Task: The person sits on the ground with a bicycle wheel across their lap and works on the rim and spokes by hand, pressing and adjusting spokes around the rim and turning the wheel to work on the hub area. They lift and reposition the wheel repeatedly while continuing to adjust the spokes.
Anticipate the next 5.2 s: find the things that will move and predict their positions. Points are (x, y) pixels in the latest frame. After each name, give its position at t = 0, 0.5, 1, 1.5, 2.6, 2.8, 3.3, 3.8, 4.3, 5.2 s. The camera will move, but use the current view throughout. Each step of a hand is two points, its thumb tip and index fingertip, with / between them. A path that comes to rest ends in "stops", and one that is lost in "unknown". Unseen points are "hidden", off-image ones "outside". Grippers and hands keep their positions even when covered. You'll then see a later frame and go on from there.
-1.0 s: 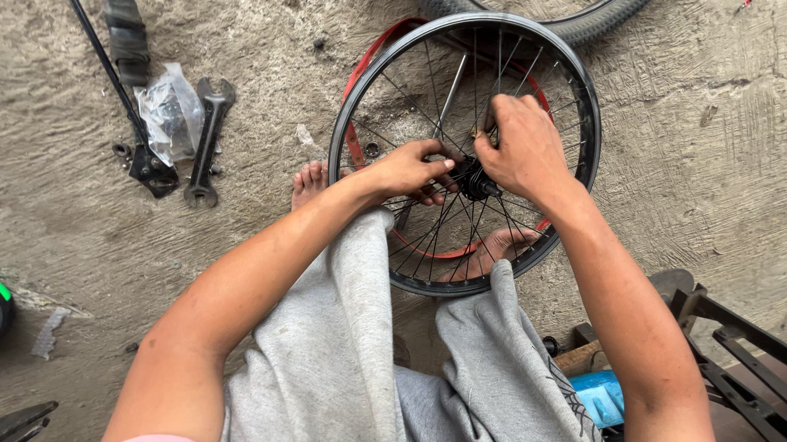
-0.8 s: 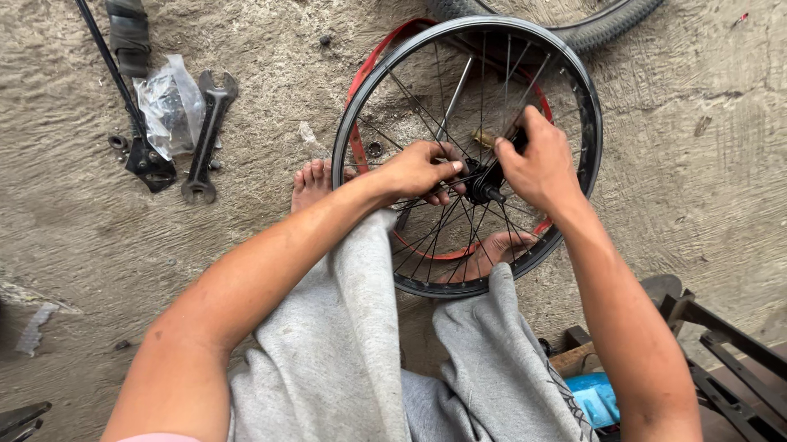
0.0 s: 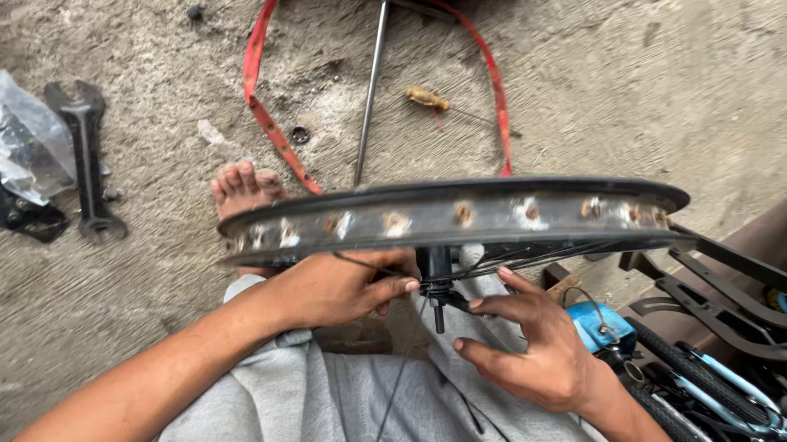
black spoked bicycle wheel: (450, 228) (458, 271) (456, 270) (456, 265) (458, 258) (453, 238) (449, 152) (444, 130) (440, 124) (431, 125)
left hand: (415, 289)/(410, 283) (416, 335)/(412, 283) (414, 337)/(405, 313) (416, 338)/(402, 330) (413, 343)/(396, 328) (415, 334)/(414, 292) (420, 276)/(404, 202) (391, 224)/(390, 218) (405, 169)/(403, 169) (364, 191)/(383, 169)
right hand: (474, 354)/(466, 346) (488, 366)/(488, 353) (493, 355)/(504, 343) (491, 352)/(507, 339) (490, 337)/(503, 322) (491, 324)/(495, 312) (498, 232)/(495, 223) (504, 160)/(501, 149) (504, 109)/(501, 97) (488, 118)/(484, 106)

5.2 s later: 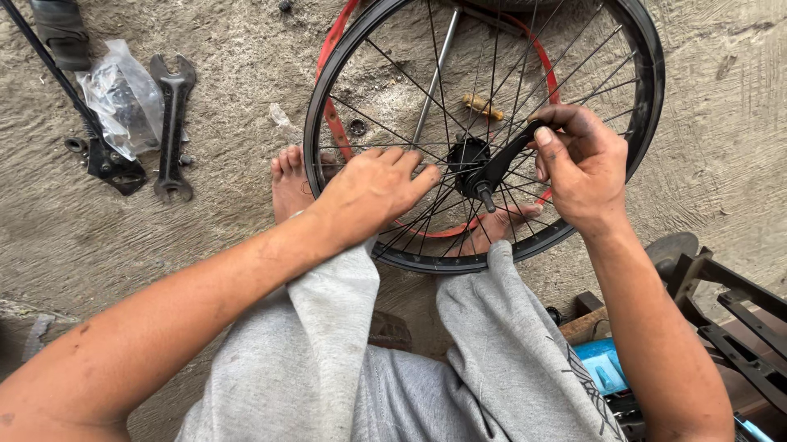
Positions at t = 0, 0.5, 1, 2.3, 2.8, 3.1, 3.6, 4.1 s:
left hand: (408, 188)/(429, 169) (421, 177)/(426, 165) (515, 125)/(515, 114) (473, 144)/(475, 126) (462, 133)/(467, 110) (468, 106)/(466, 81) (455, 85)/(450, 85) (459, 84)/(455, 81)
right hand: (539, 132)/(537, 119) (541, 141)/(540, 126) (518, 153)/(517, 128) (510, 112)/(515, 115) (478, 116)/(481, 98) (478, 122)/(474, 105) (484, 121)/(483, 109) (499, 108)/(487, 109)

